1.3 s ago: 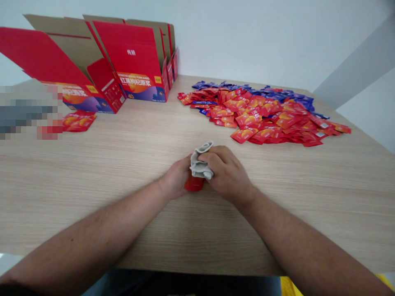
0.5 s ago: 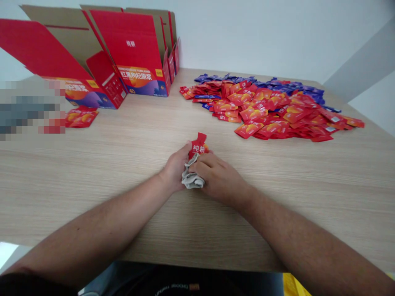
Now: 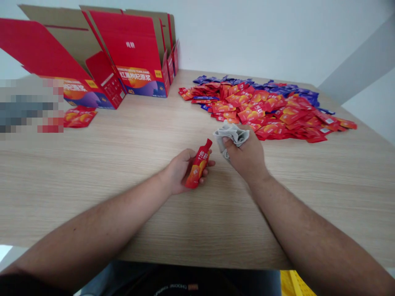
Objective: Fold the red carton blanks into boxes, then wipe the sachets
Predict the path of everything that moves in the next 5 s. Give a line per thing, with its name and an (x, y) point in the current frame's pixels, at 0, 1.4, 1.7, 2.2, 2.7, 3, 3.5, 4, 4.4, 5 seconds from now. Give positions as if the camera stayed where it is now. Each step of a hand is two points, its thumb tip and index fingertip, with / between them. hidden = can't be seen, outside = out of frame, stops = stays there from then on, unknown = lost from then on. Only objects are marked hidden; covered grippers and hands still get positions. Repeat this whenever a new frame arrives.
light grey wiping cloth: (230, 136) (200, 158) (197, 166) (214, 148) (213, 147) (229, 142) (219, 148) (216, 151) (209, 155) (211, 158)
red sachet: (198, 165) (193, 153) (190, 151) (203, 164) (201, 165) (184, 145) (73, 100) (34, 114) stops
left hand: (200, 155)/(213, 152) (185, 138)/(203, 138) (182, 135)/(199, 135) (198, 146)/(210, 147) (201, 148)/(212, 153) (188, 141)/(192, 137) (80, 113)/(67, 93) (158, 149)/(162, 140) (200, 139)/(203, 134) (243, 135)/(240, 127)
right hand: (225, 137)/(227, 133) (198, 170)/(192, 168) (196, 173)/(191, 170) (205, 154)/(203, 150) (212, 149)/(211, 145) (225, 141)/(226, 138) (215, 146)/(217, 144) (214, 153)/(214, 148) (216, 160)/(212, 154) (214, 160)/(211, 149)

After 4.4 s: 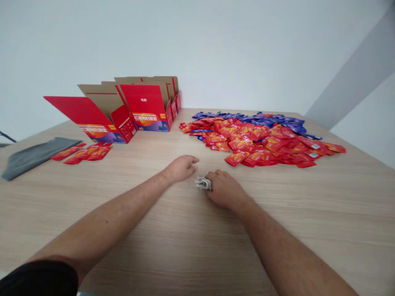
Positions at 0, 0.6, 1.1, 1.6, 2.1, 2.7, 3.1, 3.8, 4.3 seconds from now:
light grey wiping cloth: (204, 183) (206, 185) (202, 185) (205, 179) (186, 194) (184, 201) (191, 190) (184, 199) (180, 213)
red sachet: (237, 158) (237, 159) (207, 165) (179, 175) (189, 173) (185, 175) stops
left hand: (195, 167)/(198, 162) (236, 162)/(232, 154) (207, 164)/(203, 163) (177, 175)/(189, 169) (188, 171)/(197, 177) (185, 174)/(195, 175) (184, 173)/(195, 176) (185, 173)/(196, 176) (185, 174)/(199, 178)
right hand: (209, 187)/(207, 182) (207, 188)/(206, 177) (207, 190)/(206, 181) (210, 183)/(207, 180) (193, 192)/(190, 189) (189, 197)/(187, 194) (188, 199)/(186, 196) (188, 200)/(186, 196) (185, 203)/(185, 200)

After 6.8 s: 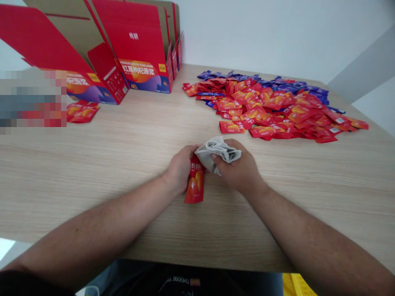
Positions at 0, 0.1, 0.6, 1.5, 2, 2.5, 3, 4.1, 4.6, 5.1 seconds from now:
light grey wiping cloth: (217, 153) (221, 148) (200, 171) (245, 135) (201, 172) (196, 183) (207, 161) (224, 143) (211, 157) (209, 158)
red sachet: (196, 179) (194, 178) (202, 155) (209, 162) (203, 147) (200, 151) (204, 176) hidden hidden hidden
left hand: (199, 148)/(205, 150) (194, 149)/(200, 147) (202, 142)/(196, 140) (209, 152)/(217, 149) (201, 146)/(211, 150) (199, 144)/(213, 149) (204, 148)/(214, 152) (94, 106)/(98, 96) (155, 125)/(157, 114) (233, 132)/(233, 120)
right hand: (214, 154)/(213, 152) (218, 150)/(216, 147) (202, 174)/(198, 168) (230, 140)/(230, 136) (202, 172)/(197, 169) (200, 176)/(195, 175) (207, 163)/(203, 159) (223, 147)/(221, 142) (220, 159)/(212, 155) (217, 162)/(212, 156)

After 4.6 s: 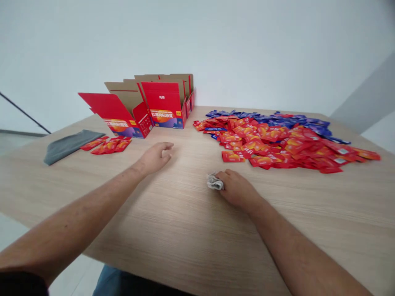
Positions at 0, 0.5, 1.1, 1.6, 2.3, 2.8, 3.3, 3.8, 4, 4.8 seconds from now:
light grey wiping cloth: (215, 183) (213, 184) (214, 183) (245, 158) (213, 186) (223, 177) (230, 170) (206, 188) (203, 198) (212, 182)
red sachet: (233, 156) (239, 155) (205, 157) (205, 175) (208, 190) (212, 192) (215, 188) (208, 169) (206, 172) (206, 191)
left hand: (170, 155)/(173, 146) (236, 161)/(236, 150) (207, 160)/(207, 158) (207, 166)/(214, 167) (216, 178)/(217, 183) (216, 176)/(222, 182) (216, 176)/(223, 181) (206, 170)/(214, 174) (204, 169)/(219, 172) (208, 172)/(218, 174)
right hand: (222, 185)/(216, 181) (220, 187)/(215, 182) (220, 187)/(216, 183) (240, 163)/(238, 160) (215, 185)/(211, 181) (222, 179)/(218, 173) (227, 175)/(224, 171) (207, 191)/(203, 187) (207, 195)/(204, 192) (212, 187)/(208, 182)

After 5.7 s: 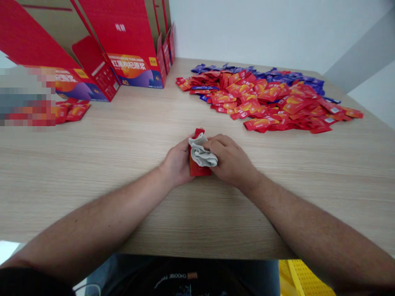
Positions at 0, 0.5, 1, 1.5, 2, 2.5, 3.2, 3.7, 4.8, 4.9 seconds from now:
light grey wiping cloth: (202, 151) (199, 161) (208, 150) (232, 132) (205, 152) (205, 152) (197, 161) (204, 153) (198, 167) (193, 183)
red sachet: (199, 163) (189, 146) (198, 174) (192, 159) (197, 160) (200, 165) (192, 141) (198, 166) (201, 143) (202, 149)
left hand: (195, 136)/(210, 135) (183, 130)/(195, 126) (200, 140)/(217, 151) (198, 140)/(203, 139) (202, 139)/(209, 142) (197, 138)/(213, 141) (184, 127)/(203, 131) (199, 136)/(215, 141) (195, 138)/(207, 151) (195, 135)/(209, 150)
right hand: (200, 163)/(196, 159) (195, 172)/(192, 168) (207, 155)/(204, 153) (227, 136)/(227, 134) (204, 158)/(200, 154) (204, 159)/(200, 155) (199, 166)/(195, 162) (206, 156)/(202, 152) (200, 172)/(197, 168) (199, 175)/(195, 171)

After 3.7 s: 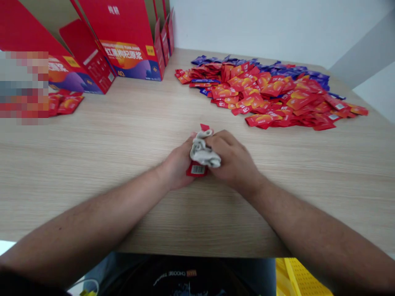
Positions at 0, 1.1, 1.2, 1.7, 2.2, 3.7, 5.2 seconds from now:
light grey wiping cloth: (204, 150) (197, 164) (193, 181) (231, 134) (225, 136) (216, 149) (201, 152)
red sachet: (198, 163) (201, 140) (202, 146) (168, 132) hidden hidden hidden
red sachet: (259, 120) (259, 120) (259, 120) (259, 120) (259, 120) (270, 118) (215, 127)
left hand: (199, 131)/(216, 138) (195, 134)/(208, 148) (195, 131)/(210, 147) (175, 126)/(178, 127) unknown
right hand: (206, 153)/(202, 148) (200, 169)/(196, 165) (198, 172)/(194, 168) (228, 136)/(227, 136) (224, 140)/(220, 136) (217, 148)/(209, 131) (208, 149)/(204, 145)

